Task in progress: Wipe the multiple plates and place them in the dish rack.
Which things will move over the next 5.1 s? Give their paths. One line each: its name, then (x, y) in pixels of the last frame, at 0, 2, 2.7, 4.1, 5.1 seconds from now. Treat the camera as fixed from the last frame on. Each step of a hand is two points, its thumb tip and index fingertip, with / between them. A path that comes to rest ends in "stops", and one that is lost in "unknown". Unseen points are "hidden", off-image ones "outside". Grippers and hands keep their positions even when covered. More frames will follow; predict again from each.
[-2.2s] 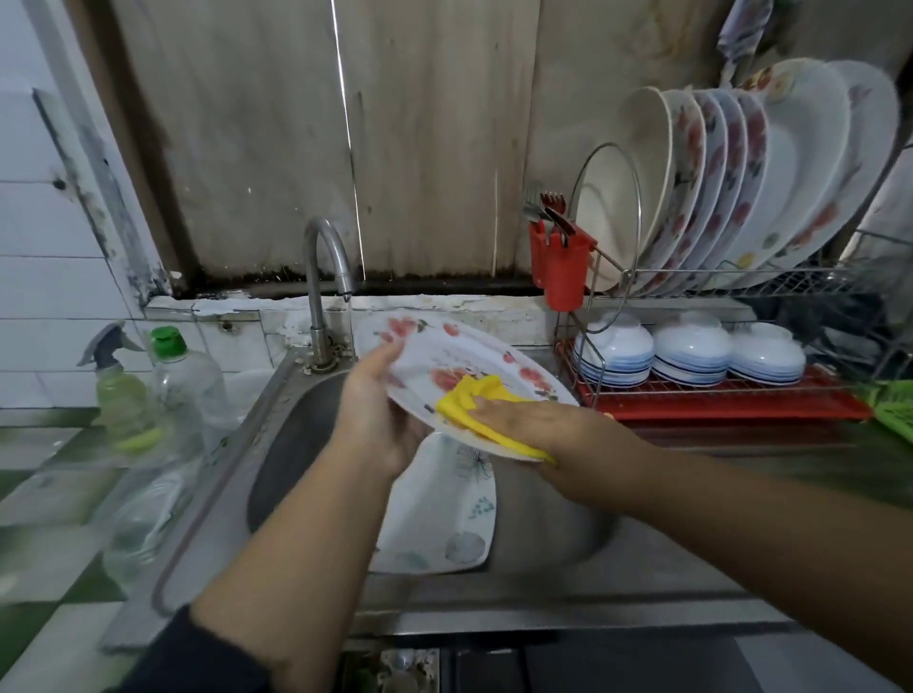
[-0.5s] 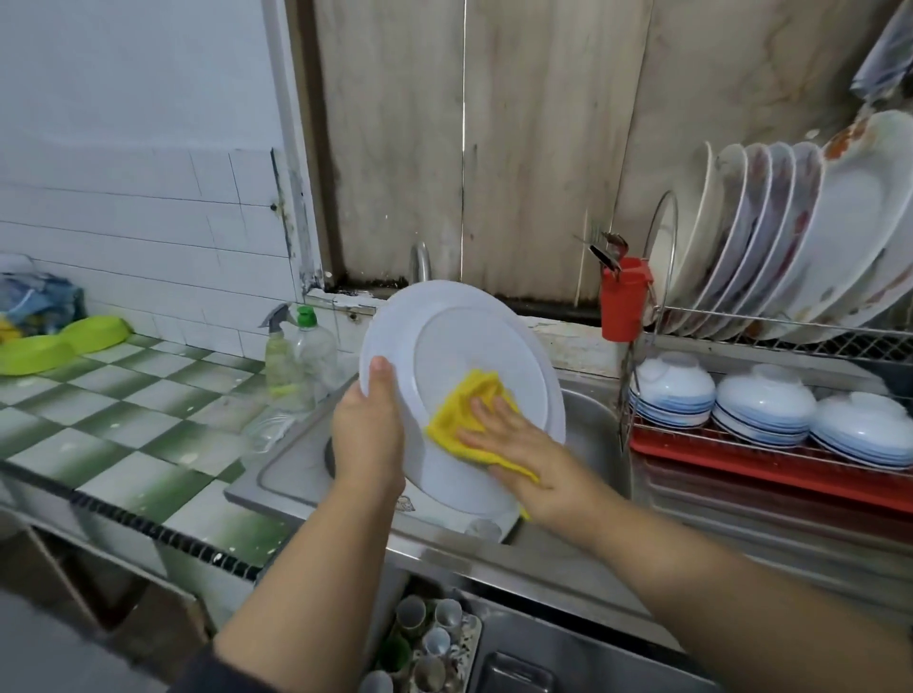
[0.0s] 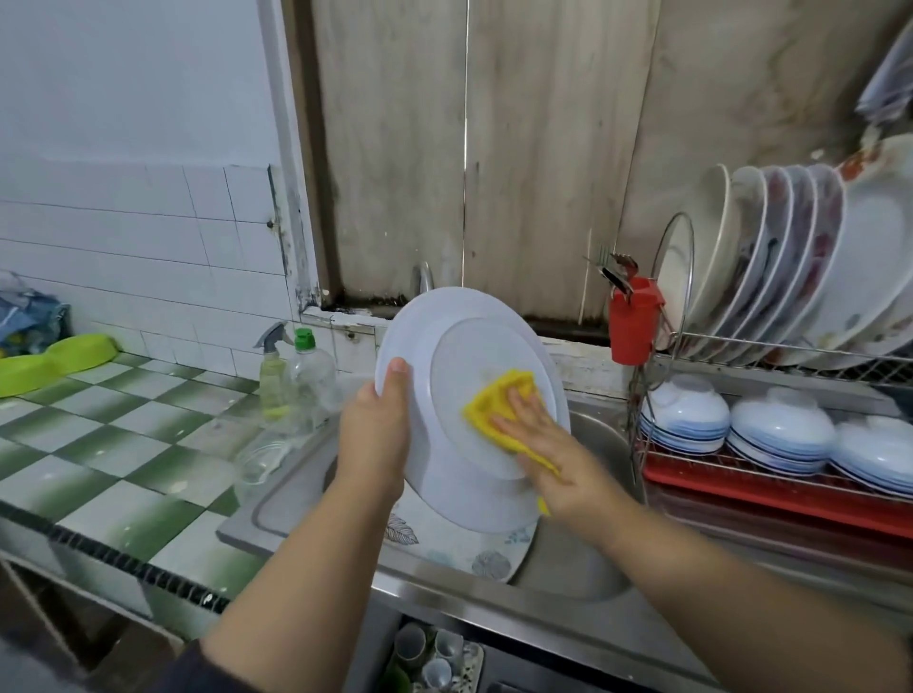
round white plate with red flowers: (472, 407) (528, 321) (599, 362) (567, 381) outside
yellow cloth: (502, 410) (536, 410) (606, 417) (523, 445) (893, 280)
left hand: (406, 344)/(409, 375) (484, 348)/(508, 376) (551, 438)/(597, 445) (488, 365)/(521, 377) (860, 183)/(835, 211)
right hand: (511, 445)/(493, 399) (509, 386)/(483, 402) (585, 353)/(522, 393) (574, 441)/(578, 396) outside

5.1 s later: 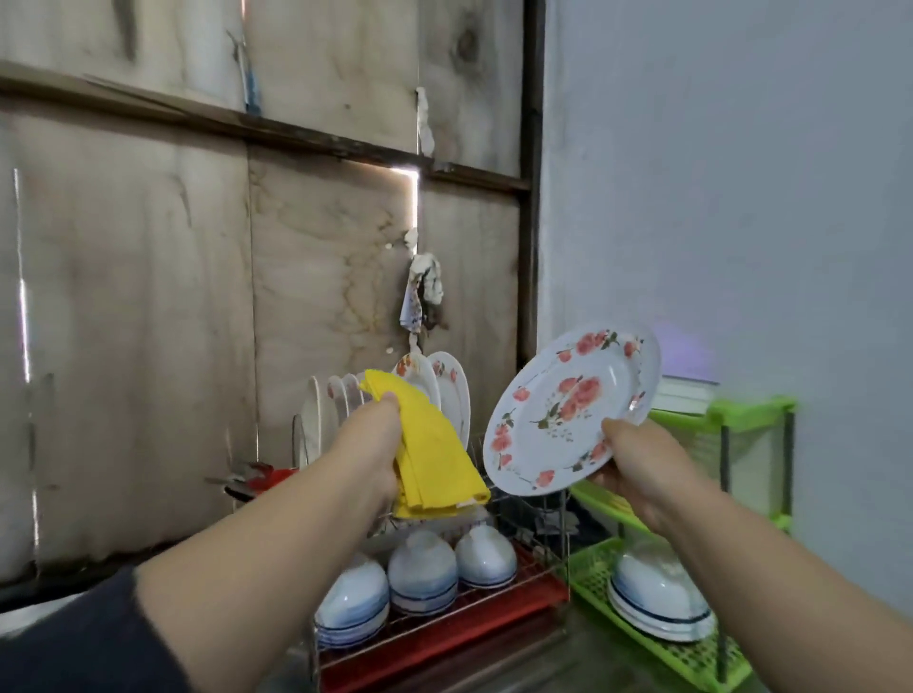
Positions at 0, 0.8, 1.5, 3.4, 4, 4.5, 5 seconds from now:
round white plate with red flowers: (571, 407) (470, 408) (479, 404) hidden hidden hidden hidden
yellow cloth: (428, 454) (430, 402) (431, 427) outside outside outside outside
left hand: (390, 399)/(389, 411) (407, 350)/(396, 363) (399, 377)/(380, 388) unknown
right hand: (602, 424)/(582, 418) (472, 408)/(477, 394) (486, 418)/(488, 423) outside outside outside outside

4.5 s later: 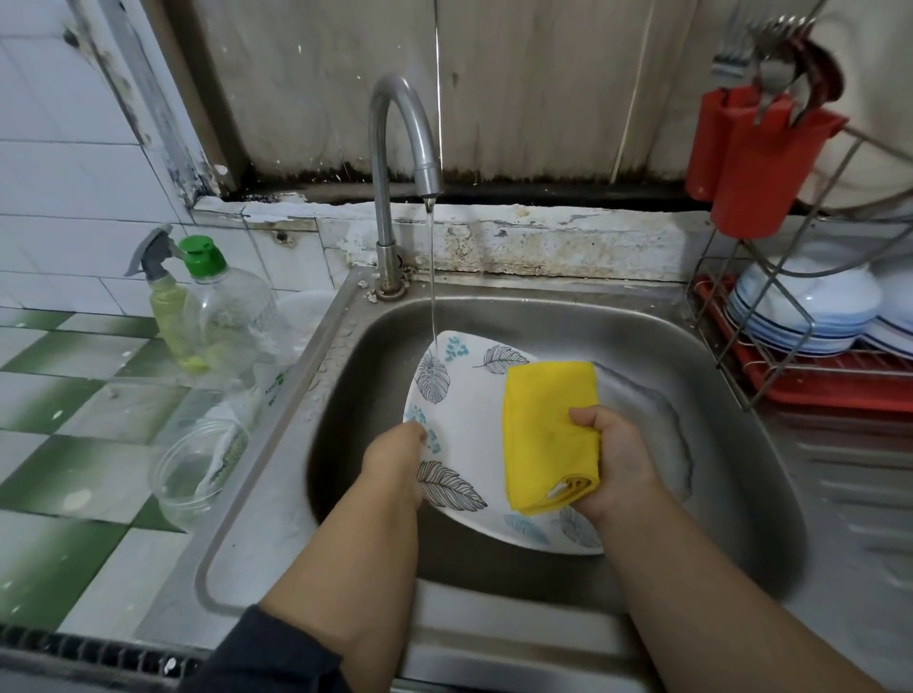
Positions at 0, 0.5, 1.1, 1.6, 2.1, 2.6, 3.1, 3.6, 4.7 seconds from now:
square white plate with leaf pattern: (492, 440) (503, 434) (528, 376) (542, 353) (614, 383) (594, 420) (590, 420) (575, 407) (606, 384)
yellow cloth: (549, 433) (558, 429) (590, 410) (610, 406) (524, 368) (542, 427) (636, 347) (612, 438) (586, 427)
left hand: (424, 440)/(429, 442) (460, 404)/(484, 403) (508, 299)/(548, 314) (529, 259)/(566, 274) (493, 311)/(561, 324) (478, 375)/(550, 377) (488, 368)/(545, 370) (476, 371)/(529, 369) (505, 323)/(582, 339)
right hand: (557, 414)/(539, 406) (567, 410)/(547, 400) (600, 394)/(586, 386) (623, 390)/(615, 380) (509, 366)/(506, 328) (519, 444)/(511, 386) (594, 343)/(619, 312) (588, 454)/(590, 392) (543, 480)/(549, 372)

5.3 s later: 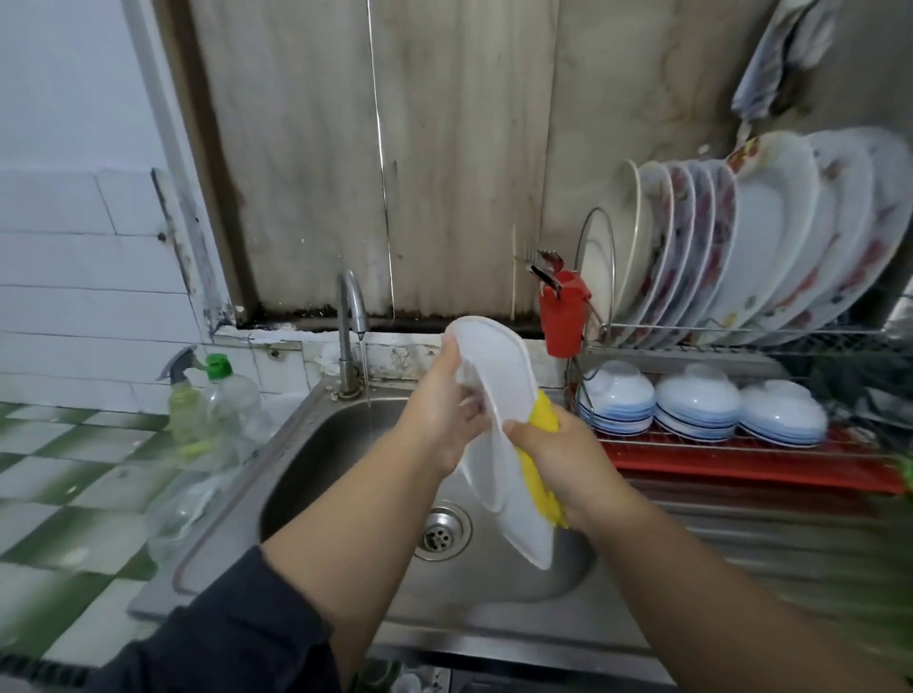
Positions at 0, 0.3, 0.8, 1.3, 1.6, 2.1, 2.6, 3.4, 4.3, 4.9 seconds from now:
square white plate with leaf pattern: (499, 436) (518, 425) (455, 470) (355, 445) (366, 459) (385, 450) (427, 438) (417, 362) (430, 372) (555, 432)
yellow cloth: (539, 457) (601, 470) (605, 516) (515, 421) (449, 402) (462, 430) (377, 315) (403, 413) (448, 423) (589, 459)
left hand: (451, 334)/(484, 355) (403, 435)/(358, 463) (315, 469)/(342, 469) (197, 455)/(228, 461) (213, 473)/(210, 452) (268, 397)/(284, 410) (325, 353)/(348, 371) (309, 333)/(336, 333) (400, 337)/(408, 371) (545, 512)/(509, 497)
right hand: (500, 421)/(493, 409) (580, 401)/(561, 392) (581, 444)/(556, 444) (490, 389)/(483, 396) (408, 369)/(416, 361) (439, 437)/(434, 402) (379, 322)/(348, 273) (389, 454)/(362, 397) (454, 378)/(439, 378) (609, 361)/(535, 385)

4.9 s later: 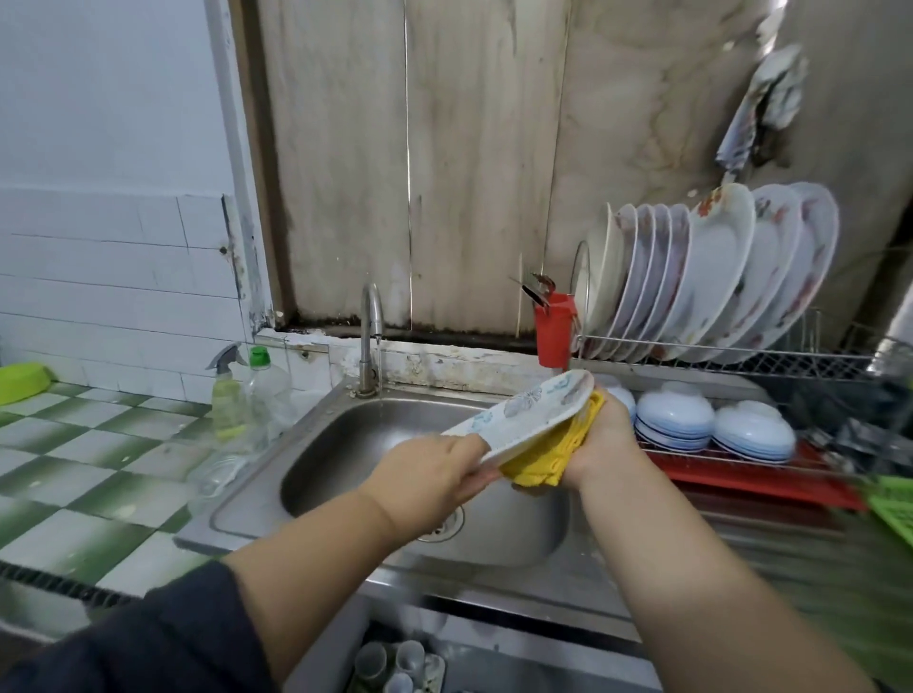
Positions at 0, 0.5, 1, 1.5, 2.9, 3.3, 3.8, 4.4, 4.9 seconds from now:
square white plate with leaf pattern: (521, 419) (501, 443) (457, 437) (507, 436) outside (893, 224) (829, 264) (856, 250) (855, 292)
yellow cloth: (553, 449) (541, 504) (459, 507) (433, 481) (825, 240) (820, 226) (782, 237) (803, 256) (801, 425)
left hand: (500, 471)/(475, 459) (462, 477)/(451, 459) (437, 474)/(454, 472) (416, 430)/(447, 433) (825, 176)/(819, 184) (821, 163)/(822, 170) (787, 173)/(766, 183) (793, 196)/(781, 205) (763, 352)/(772, 374)
right hand: (572, 368)/(515, 386) (573, 467)/(538, 435) (495, 470)/(484, 431) (532, 499)/(550, 457) outside outside (877, 219)/(882, 205) outside (824, 385)/(803, 376)

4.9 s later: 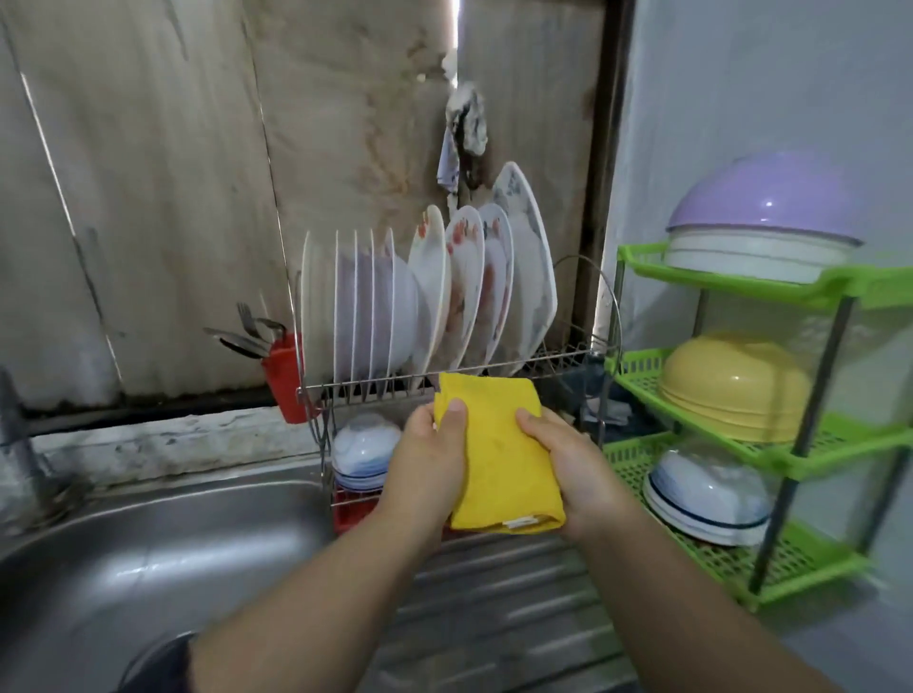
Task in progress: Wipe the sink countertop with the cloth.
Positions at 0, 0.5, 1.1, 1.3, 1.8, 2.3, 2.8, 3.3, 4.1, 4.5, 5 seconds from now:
yellow cloth: (496, 454) (511, 595) (445, 623) (498, 618) (439, 638) (514, 614) (541, 600) (492, 582) (472, 558) (478, 546) (480, 532)
left hand: (452, 386)/(462, 409) (388, 619)/(380, 568) (378, 632)/(366, 588) (377, 637)/(366, 593) (379, 638)/(365, 594) (381, 635)/(370, 591) (381, 636)/(369, 593) (420, 568)/(425, 550) (462, 504)/(466, 483) (460, 495)/(446, 489) (416, 474)/(397, 480)
right hand: (510, 407)/(493, 401) (502, 549)/(489, 534) (398, 623)/(396, 575) (459, 616)/(452, 570) (394, 635)/(393, 585) (469, 612)/(467, 556) (505, 591)/(514, 556) (490, 542)/(485, 547) (461, 490)/(453, 476) (461, 500)/(460, 490) (536, 449)/(535, 453)

